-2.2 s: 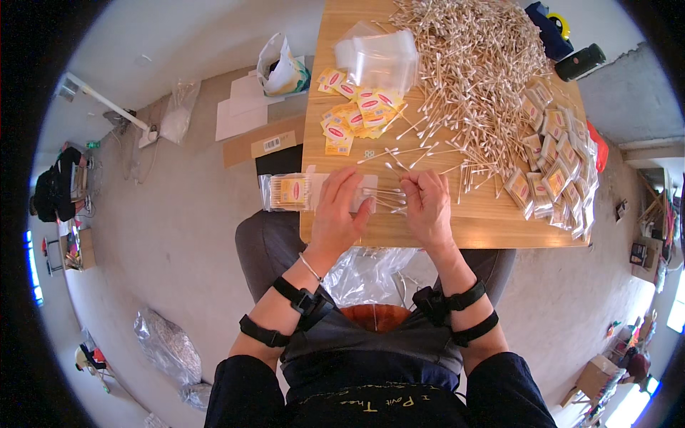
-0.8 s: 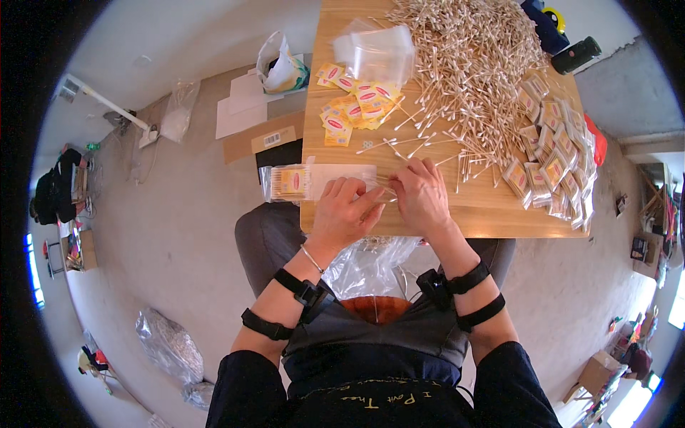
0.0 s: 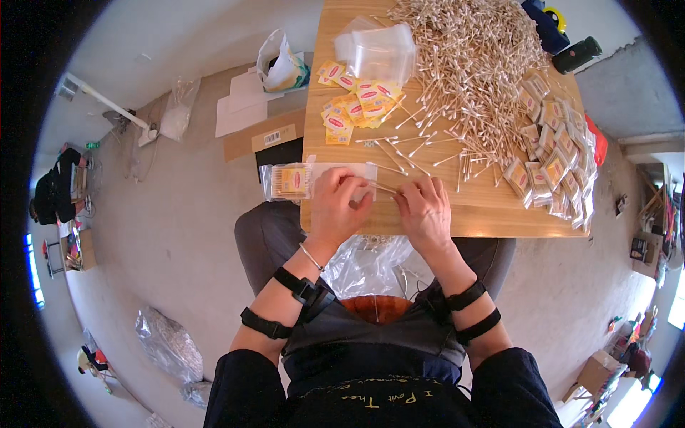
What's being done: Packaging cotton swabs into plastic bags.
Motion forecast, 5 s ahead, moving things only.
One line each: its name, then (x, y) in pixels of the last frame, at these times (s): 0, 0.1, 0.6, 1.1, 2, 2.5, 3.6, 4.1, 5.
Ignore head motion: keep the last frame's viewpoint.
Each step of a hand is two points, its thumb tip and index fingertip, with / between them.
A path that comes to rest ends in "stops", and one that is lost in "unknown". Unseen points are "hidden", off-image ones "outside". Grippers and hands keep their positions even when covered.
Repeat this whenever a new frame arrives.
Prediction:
left hand: (365, 193)/(360, 181) (368, 195)/(361, 187) (367, 207)/(364, 199) (369, 197)/(359, 177) (371, 195)/(363, 184) (370, 194)/(360, 191) (370, 197)/(365, 169) (372, 195)/(364, 160) unknown
right hand: (400, 199)/(402, 193) (400, 203)/(401, 196) (407, 208)/(412, 202) (389, 198)/(391, 194) (396, 234)/(394, 226) (429, 195)/(428, 187) (386, 156)/(383, 142) (437, 152)/(435, 140) (409, 151)/(407, 143)

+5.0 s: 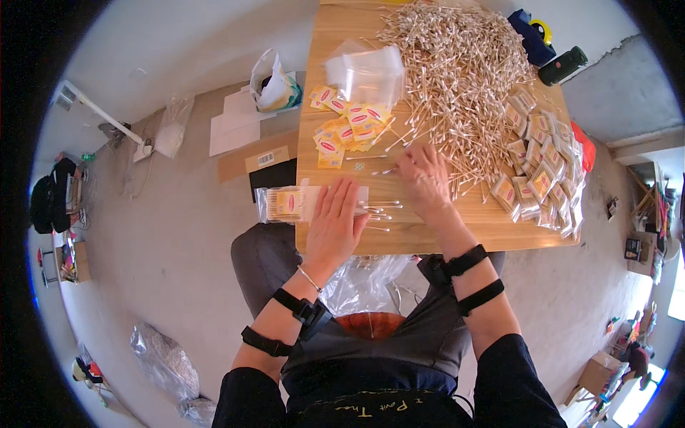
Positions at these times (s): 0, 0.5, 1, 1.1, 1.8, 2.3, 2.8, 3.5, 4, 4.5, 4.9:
single cotton swab: hidden hidden hidden hidden hidden hidden hidden (400, 212) (391, 243) (393, 250) (378, 260)
right hand: (398, 172)/(396, 164) (377, 171)/(375, 162) (406, 186)/(398, 175) (408, 185)/(403, 175) (386, 186)/(379, 179) (403, 204)/(402, 197) (392, 201)/(391, 193) (413, 214)/(411, 210) (403, 251)/(406, 242) (398, 257)/(388, 261) (384, 271)/(387, 265)

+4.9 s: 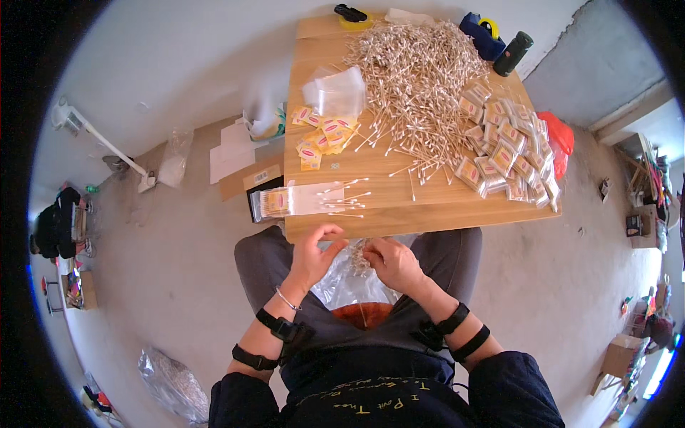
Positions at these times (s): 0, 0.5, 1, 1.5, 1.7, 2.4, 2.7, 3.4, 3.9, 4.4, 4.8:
single cotton swab: hidden hidden hidden hidden hidden (343, 217) (345, 231) hidden hidden hidden hidden
left hand: (346, 243)/(340, 232) (351, 215)/(332, 177) (353, 214)/(317, 173) (337, 201)/(317, 175) (336, 199)/(317, 176) (332, 204)/(336, 202) (336, 220)/(342, 220) (329, 207)/(311, 182) (348, 211)/(340, 183) (322, 200)/(312, 178) (317, 198)/(309, 178)
right hand: (365, 255)/(368, 251) (407, 195)/(412, 191) (363, 186)/(357, 179) (366, 192)/(366, 188) (368, 187)/(366, 182) (349, 222)/(353, 218) (346, 235)/(346, 238) (353, 187)/(351, 182) (394, 195)/(396, 187) (341, 216)/(346, 187) (331, 227)/(346, 185)

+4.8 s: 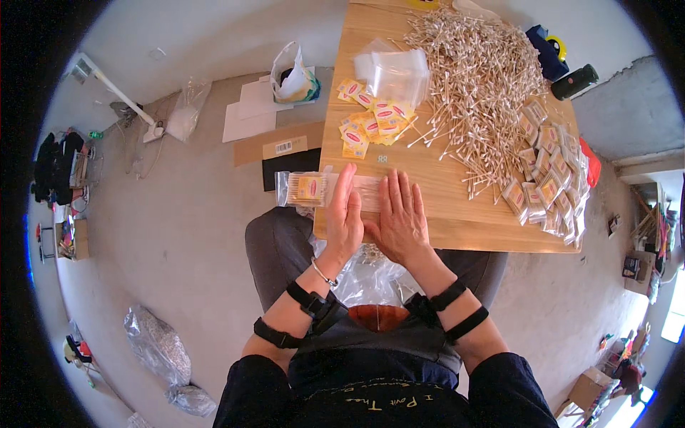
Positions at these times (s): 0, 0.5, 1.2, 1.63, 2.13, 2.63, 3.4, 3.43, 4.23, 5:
bunch of cotton swabs: (374, 195) (388, 201) (378, 196) stops
left hand: (357, 192)/(350, 165) (355, 189)/(351, 163) (350, 189)/(352, 160) (353, 188)/(356, 158) (346, 183)/(357, 157) (348, 184)/(359, 159) (350, 188)/(355, 161) (350, 188)/(354, 161) (335, 180)/(348, 158) (351, 184)/(358, 157)
right hand: (363, 223)/(387, 179) (414, 192)/(422, 168) (398, 183)/(399, 161) (412, 182)/(403, 168) (431, 182)/(420, 160) (419, 180)/(419, 160) (423, 152)/(428, 154) (423, 153)/(428, 154) (385, 188)/(381, 175) (418, 186)/(420, 160)

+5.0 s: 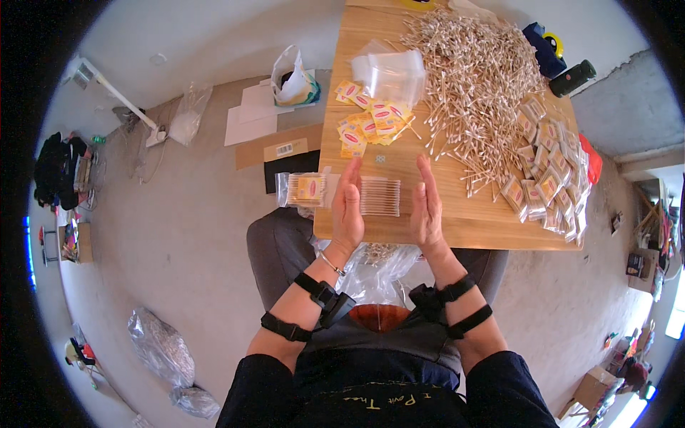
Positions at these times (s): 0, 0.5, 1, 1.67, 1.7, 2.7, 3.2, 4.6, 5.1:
left hand: (348, 184)/(356, 158) (349, 180)/(354, 156) (376, 235)/(374, 211) (385, 235)/(377, 205) (386, 235)/(377, 205) (390, 227)/(373, 196) (388, 220)/(373, 193) (370, 210)/(367, 176) (372, 209)/(369, 182)
right hand: (415, 184)/(417, 159) (359, 232)/(388, 177) (369, 232)/(388, 177) (375, 228)/(387, 177) (375, 229)/(387, 176) (376, 221)/(387, 176) (375, 221)/(388, 176) unknown

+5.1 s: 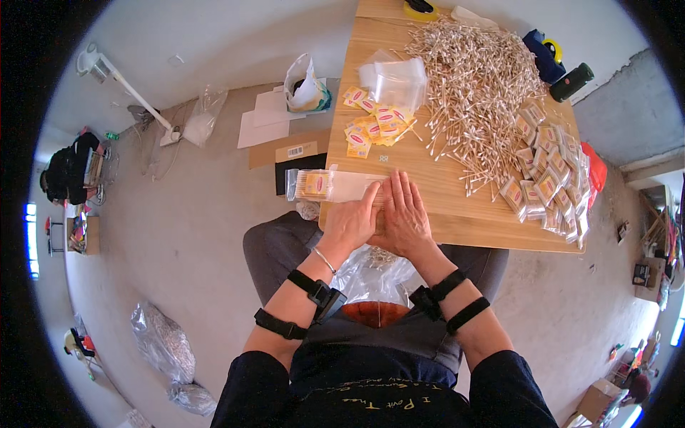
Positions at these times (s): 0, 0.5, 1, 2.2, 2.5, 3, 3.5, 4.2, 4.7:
bunch of cotton swabs: (382, 194) (382, 195) (378, 195) (366, 194) (362, 190) (365, 198) (364, 193) (343, 188) (319, 186)
left hand: (376, 207)/(373, 182) (369, 173)/(368, 166) (363, 188)/(362, 167) (334, 179)/(349, 160) (335, 176)/(347, 158) (324, 179)/(329, 160) (303, 176)/(307, 163) (282, 170)/(298, 157) (291, 172)/(308, 157)

